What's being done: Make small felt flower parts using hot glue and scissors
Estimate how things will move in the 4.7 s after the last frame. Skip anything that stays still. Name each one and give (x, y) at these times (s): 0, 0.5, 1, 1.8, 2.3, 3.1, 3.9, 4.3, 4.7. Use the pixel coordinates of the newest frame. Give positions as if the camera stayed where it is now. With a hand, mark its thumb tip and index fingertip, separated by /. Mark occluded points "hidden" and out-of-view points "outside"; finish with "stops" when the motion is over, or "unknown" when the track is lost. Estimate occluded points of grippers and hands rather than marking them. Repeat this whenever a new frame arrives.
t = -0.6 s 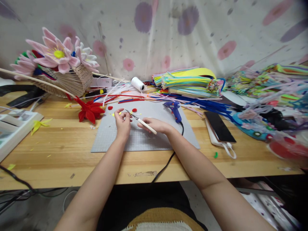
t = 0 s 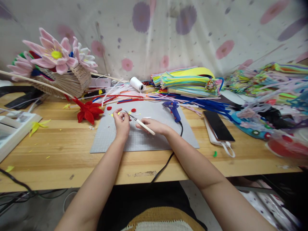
white-handled scissors: (139, 122) (138, 123) (139, 122) (138, 122) (137, 123) (154, 109) stops
larger yellow felt piece: (116, 115) (116, 114) (116, 115) (117, 114) (119, 115) (125, 116) (116, 114) stops
left hand: (128, 113)/(122, 110) (128, 113)/(122, 110) (128, 113)/(122, 110) (127, 113)/(121, 111) (124, 114)/(120, 112) (125, 114)/(120, 112) (138, 113)/(140, 107) (136, 118)/(141, 106) (133, 117)/(137, 104)
right hand: (134, 126)/(142, 128) (133, 128)/(142, 128) (134, 128)/(142, 128) (133, 126)/(141, 128) (131, 127)/(140, 130) (155, 115)/(158, 113) stops

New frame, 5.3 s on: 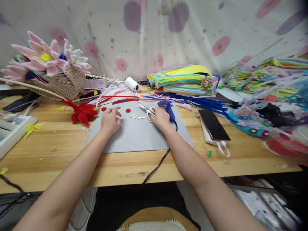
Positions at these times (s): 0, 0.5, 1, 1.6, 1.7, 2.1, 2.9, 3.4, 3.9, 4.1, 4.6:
white-handled scissors: (148, 111) (148, 111) (148, 110) (148, 111) (148, 111) (148, 111) (142, 106) stops
left hand: (117, 119)/(122, 109) (127, 113)/(131, 102) (113, 111)/(115, 102) (122, 120)/(129, 106) (121, 118)/(127, 107) (111, 115)/(112, 107) (133, 117)/(133, 110) (131, 120)/(134, 110) stops
right hand: (151, 115)/(152, 112) (151, 115)/(153, 112) (151, 115)/(153, 112) (151, 115)/(153, 113) (151, 116)/(153, 113) (151, 115)/(153, 112) (146, 108)/(147, 106) (143, 114)/(141, 112) (140, 119)/(135, 112) (140, 118)/(134, 112) (143, 117)/(137, 110)

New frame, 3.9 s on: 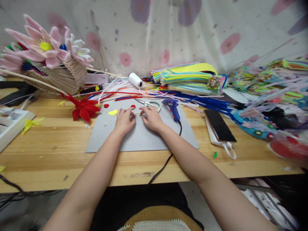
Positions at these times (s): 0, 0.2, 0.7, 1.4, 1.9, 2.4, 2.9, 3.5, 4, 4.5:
left hand: (134, 119)/(136, 109) (135, 117)/(137, 108) (134, 118)/(136, 106) (135, 112)/(133, 104) (105, 115)/(108, 107) (122, 111)/(121, 104) (125, 114)/(123, 106) (143, 116)/(145, 106) stops
right hand: (144, 117)/(139, 109) (145, 117)/(138, 109) (148, 115)/(141, 108) (152, 113)/(145, 106) (155, 112)/(149, 104) (156, 111)/(152, 104) (151, 113)/(147, 106) (155, 113)/(151, 109) (156, 116)/(152, 107) (150, 117)/(145, 109)

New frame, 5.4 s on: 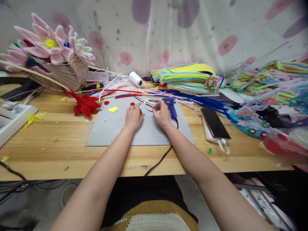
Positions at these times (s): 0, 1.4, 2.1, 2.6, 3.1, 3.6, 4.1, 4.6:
left hand: (140, 114)/(142, 103) (137, 118)/(139, 109) (131, 116)/(136, 105) (126, 114)/(129, 104) (107, 108)/(106, 98) (159, 131)/(158, 134) (115, 102)/(115, 102) (113, 111)/(112, 105)
right hand: (154, 110)/(153, 101) (157, 116)/(150, 107) (152, 117)/(146, 108) (149, 116)/(144, 112) (156, 119)/(154, 113) (158, 113)/(155, 112) (156, 112)/(153, 110) (151, 111)/(153, 113)

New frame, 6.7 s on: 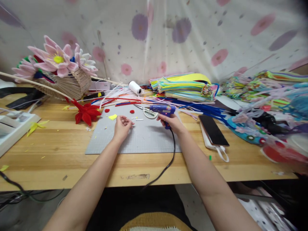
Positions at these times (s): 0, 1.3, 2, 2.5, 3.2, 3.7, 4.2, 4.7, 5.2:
blue hot glue gun: (164, 112) (149, 120) (150, 119) (150, 118) (151, 117) (149, 119) (150, 119) (150, 119) (159, 114)
right hand: (159, 114)/(159, 119) (145, 124)/(148, 125) (145, 124)/(147, 125) (146, 123)/(148, 125) (146, 122)/(149, 123) (146, 124)/(146, 123) (146, 124)/(149, 126) (146, 123)/(148, 124) (155, 117)/(159, 122)

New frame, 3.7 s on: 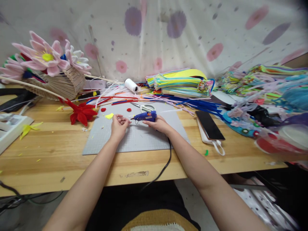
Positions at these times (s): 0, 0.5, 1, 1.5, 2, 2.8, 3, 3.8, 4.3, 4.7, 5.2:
blue hot glue gun: (146, 117) (147, 117) (147, 117) (156, 112) (169, 110) stops
small pale yellow felt cutout: hidden hidden hidden hidden (119, 122) (118, 122) (120, 119) (128, 122) stops
thin white strip: (130, 122) (130, 122) (130, 122) (129, 123) (114, 126) (112, 127) (113, 128) (126, 123) stops
left hand: (129, 120)/(122, 117) (130, 120)/(122, 117) (130, 120)/(122, 117) (128, 119)/(121, 117) (108, 116)/(99, 116) (107, 116)/(97, 117) (107, 116)/(98, 117) (124, 122)/(120, 117) (125, 122)/(122, 118) (125, 122)/(122, 116) (124, 122)/(122, 113)
right hand: (143, 122)/(144, 121) (143, 122)/(146, 124) (143, 122)/(146, 122) (152, 115)/(156, 119) (165, 113)/(170, 112) (121, 121)/(117, 119) (124, 120)/(120, 118) (128, 121)/(131, 118) stops

